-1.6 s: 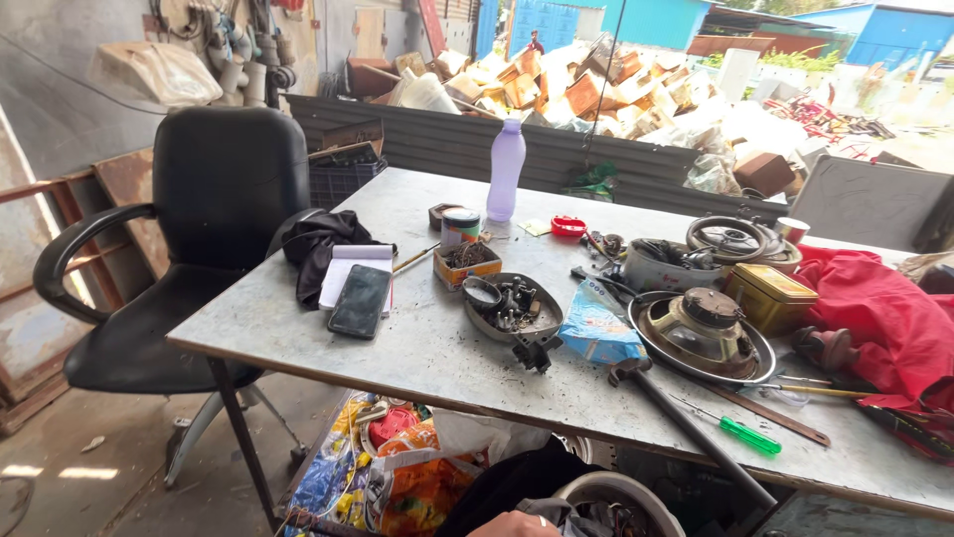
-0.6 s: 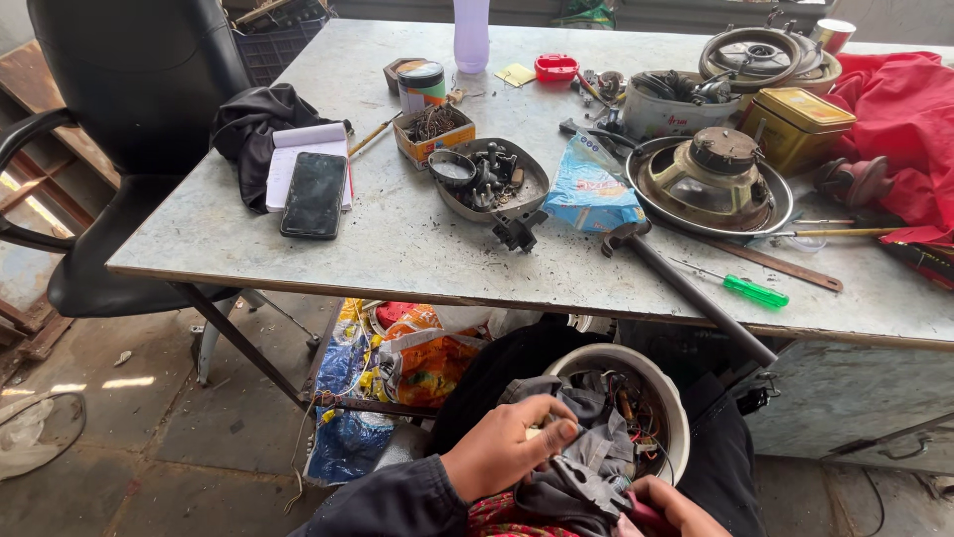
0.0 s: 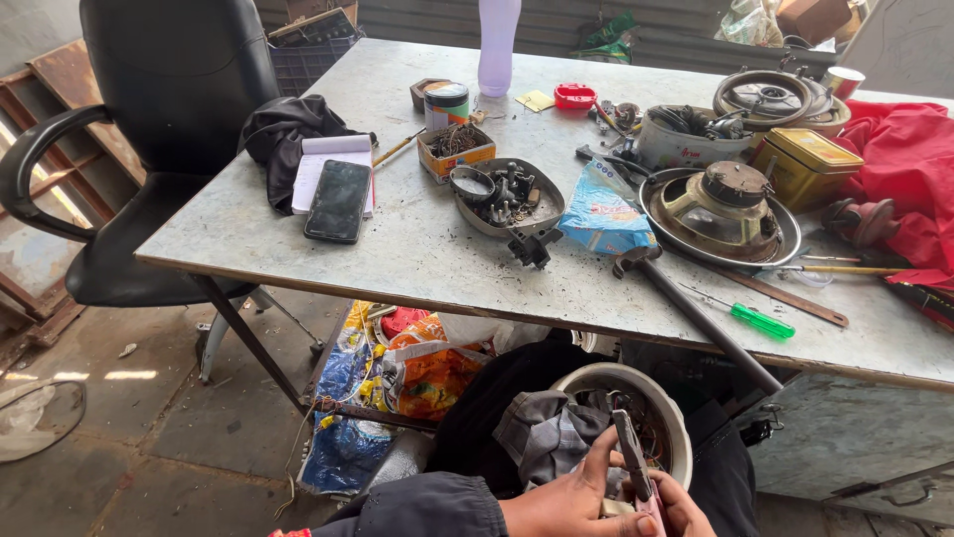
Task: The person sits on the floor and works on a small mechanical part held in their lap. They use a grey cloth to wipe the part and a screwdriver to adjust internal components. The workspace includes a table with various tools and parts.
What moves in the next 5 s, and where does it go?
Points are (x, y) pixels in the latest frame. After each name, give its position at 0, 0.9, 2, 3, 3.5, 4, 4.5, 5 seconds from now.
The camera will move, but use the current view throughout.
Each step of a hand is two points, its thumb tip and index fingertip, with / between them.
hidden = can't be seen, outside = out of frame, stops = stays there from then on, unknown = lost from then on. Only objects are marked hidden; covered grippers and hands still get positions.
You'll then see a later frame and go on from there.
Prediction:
grey cloth: (546, 436) (579, 452) (546, 439) (550, 436) (549, 428) (546, 432) (543, 436) (546, 440)
small rectangular mechanical part: (614, 509) (642, 509) hidden hidden hidden hidden hidden hidden
pliers with pink handles: (641, 480) (674, 470) (617, 459) (619, 456) (612, 438) (598, 444) stops
left hand: (638, 525)/(618, 418) (553, 410)/(571, 413) (587, 496)/(591, 484) (585, 493)/(582, 489) (595, 486)/(600, 474) unknown
right hand: (642, 509)/(632, 472) (659, 510)/(661, 471) (618, 470)/(616, 453) (614, 466)/(621, 444) (608, 451)/(618, 429) (611, 453)/(620, 430) (601, 458)/(612, 434) (600, 461)/(612, 438)

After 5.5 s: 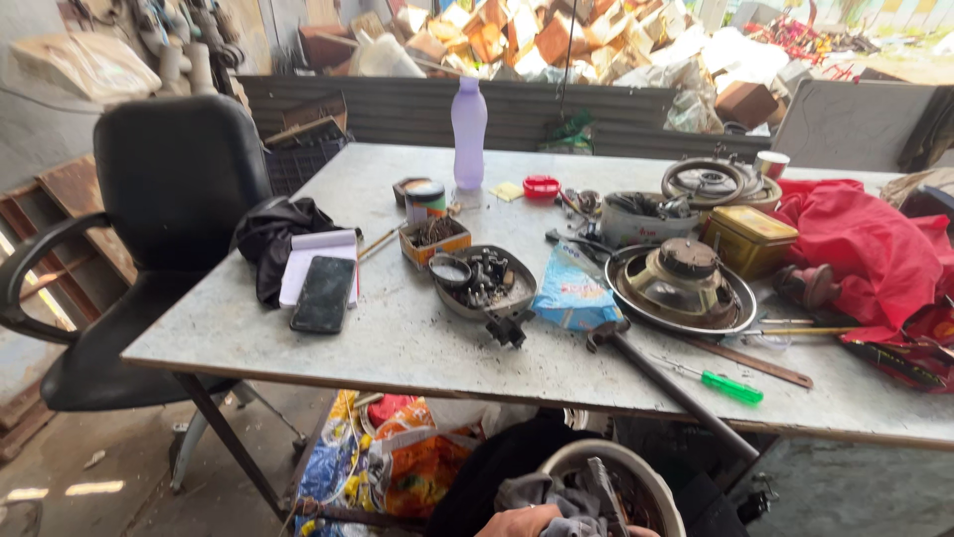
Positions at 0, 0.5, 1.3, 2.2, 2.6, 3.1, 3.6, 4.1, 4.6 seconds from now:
grey cloth: (544, 503) (548, 512) (530, 513) (528, 514) (538, 512) (541, 518) (560, 520) (565, 525) (554, 525)
small rectangular mechanical part: hidden hidden (535, 481) (551, 516) (559, 531) (556, 531) (554, 531) (549, 534) (530, 482)
pliers with pink handles: (611, 504) (605, 511) outside outside (612, 536) (627, 530) (652, 525) (646, 530) (627, 536)
left hand: (565, 527)/(559, 524) outside/(558, 510) (529, 488)/(520, 464) (543, 536)/(531, 473) (547, 512)/(562, 509) outside outside/(553, 514) outside/(536, 516) (536, 509)/(519, 474)
right hand: (595, 513)/(607, 487) (606, 522)/(617, 494) outside/(604, 516) outside outside/(624, 528) (633, 534)/(642, 518) (649, 530)/(669, 516) outside/(659, 522) outside/(642, 526)

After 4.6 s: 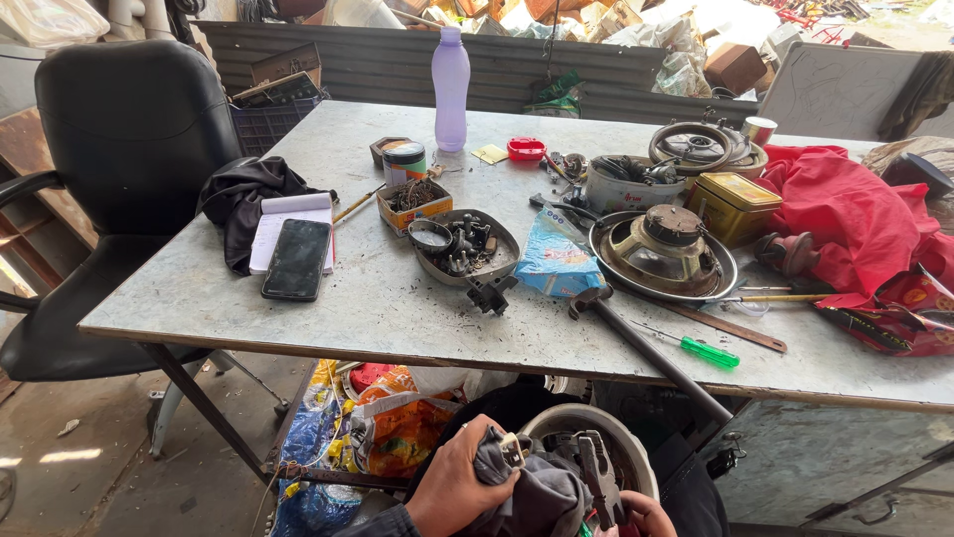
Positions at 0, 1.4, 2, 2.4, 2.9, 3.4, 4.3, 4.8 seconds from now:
grey cloth: (534, 489) (526, 451) (516, 456) (516, 464) (519, 463) (529, 511) (537, 500) (512, 482)
small rectangular mechanical part: (510, 449) (506, 449) (484, 481) (482, 502) (487, 482) hidden hidden hidden
pliers with pink handles: (605, 497) (551, 525) outside outside outside (569, 530) (583, 511) (576, 518)
left hand: (516, 475)/(499, 441) (486, 467)/(495, 435) (454, 481)/(472, 464) (452, 513)/(477, 483) (465, 496)/(488, 463) (507, 473)/(514, 463) (503, 490)/(514, 458) (547, 497)/(551, 475)
right hand: (609, 502)/(620, 486) outside/(563, 501) outside/(536, 531) outside outside outside/(577, 510) (602, 523)/(586, 489) outside/(576, 495)

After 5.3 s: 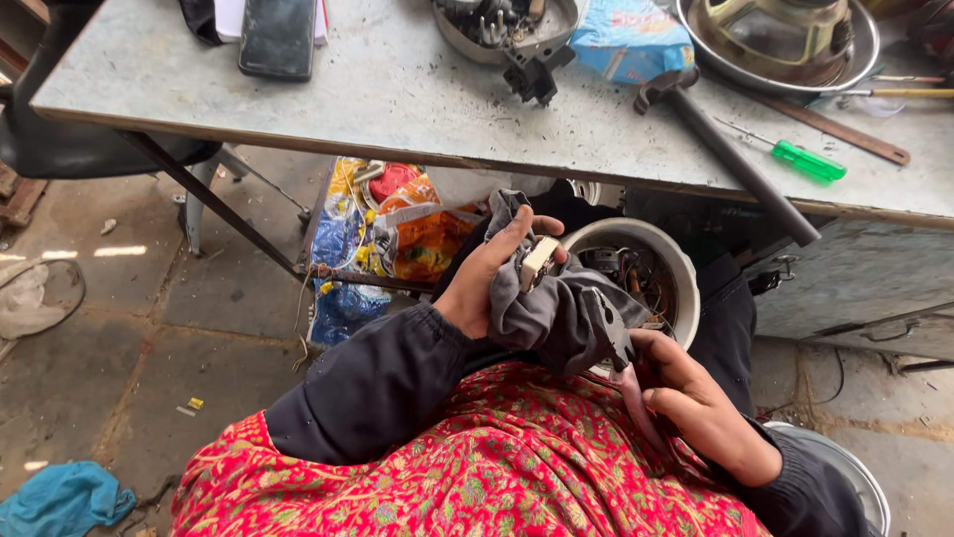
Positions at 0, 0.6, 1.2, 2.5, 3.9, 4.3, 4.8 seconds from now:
grey cloth: (544, 306) (537, 309) (536, 306) (572, 301) (590, 306) (582, 301) (551, 315)
small rectangular mechanical part: (538, 260) (550, 261) (549, 279) hidden hidden hidden (517, 262)
pliers with pink handles: (626, 362) (614, 360) (601, 372) (588, 382) (575, 392) (570, 401) (639, 310)
left hand: (520, 209)/(556, 229) (538, 249)/(561, 244) (540, 255)/(563, 263) (540, 345)/(561, 309) (544, 337)/(555, 325) (569, 329)/(564, 347) (485, 194)/(529, 252)
right hand: (650, 393)/(627, 335) (629, 379)/(619, 335) (618, 388)/(608, 339) (605, 400)/(592, 355) (592, 417)/(587, 370) (598, 424)/(587, 376) (664, 343)/(662, 291)

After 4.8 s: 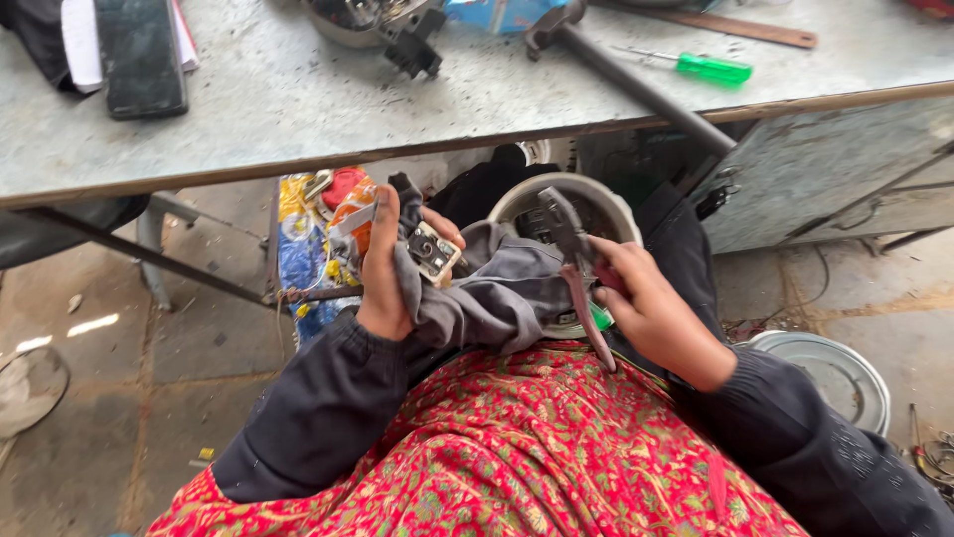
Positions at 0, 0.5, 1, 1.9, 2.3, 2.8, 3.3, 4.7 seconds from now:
grey cloth: (477, 295) (465, 293) (476, 306) (481, 324) (466, 308) (468, 293) (465, 297) (461, 286)
small rectangular mechanical part: (431, 251) (449, 267) (455, 277) (470, 300) (462, 285) (460, 281) (460, 286) (462, 258)
pliers with pink handles: (581, 265) (529, 262) stops
green screwdriver with yellow collar: (596, 312) (596, 312) (596, 312) (596, 312) (596, 312) (596, 312) (596, 312) (557, 288)
left hand: (377, 191)/(442, 237) (417, 200)/(463, 253) (437, 214)/(470, 266) (468, 244)/(487, 283) (460, 233)/(479, 275) (461, 228)/(479, 271) (462, 232)/(479, 278) (431, 201)/(471, 244)
right hand: (600, 295)/(585, 244) (696, 101)/(692, 81) (768, 53)/(763, 37) outside outside unknown

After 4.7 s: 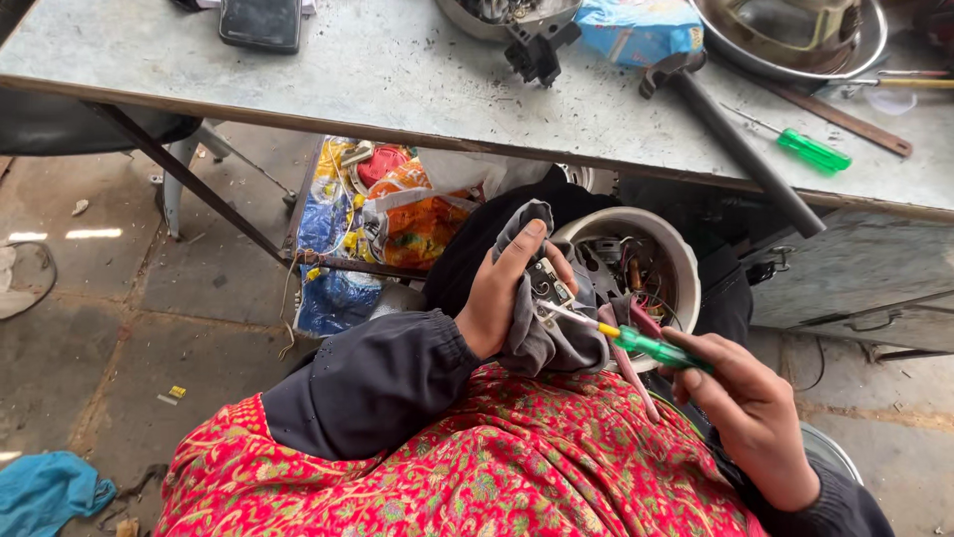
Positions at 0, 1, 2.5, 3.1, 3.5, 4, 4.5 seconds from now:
grey cloth: (540, 313) (538, 306) (545, 318) (548, 314) (538, 320) (537, 337) (534, 321)
green screwdriver with yellow collar: (626, 337) (617, 371) (615, 362) (612, 375) (605, 367) (575, 375) (603, 371)
left hand: (532, 222)/(559, 274) (537, 224)/(559, 276) (535, 230)/(561, 272) (548, 244)/(562, 279) (528, 242)/(554, 281) (529, 245)/(550, 277) (524, 227)/(545, 265)
right hand: (686, 379)/(670, 332) (630, 395)/(603, 332) (617, 380)/(606, 329) (629, 396)/(605, 333) (610, 380)/(593, 335) (587, 379)/(561, 350) (608, 386)/(593, 337)

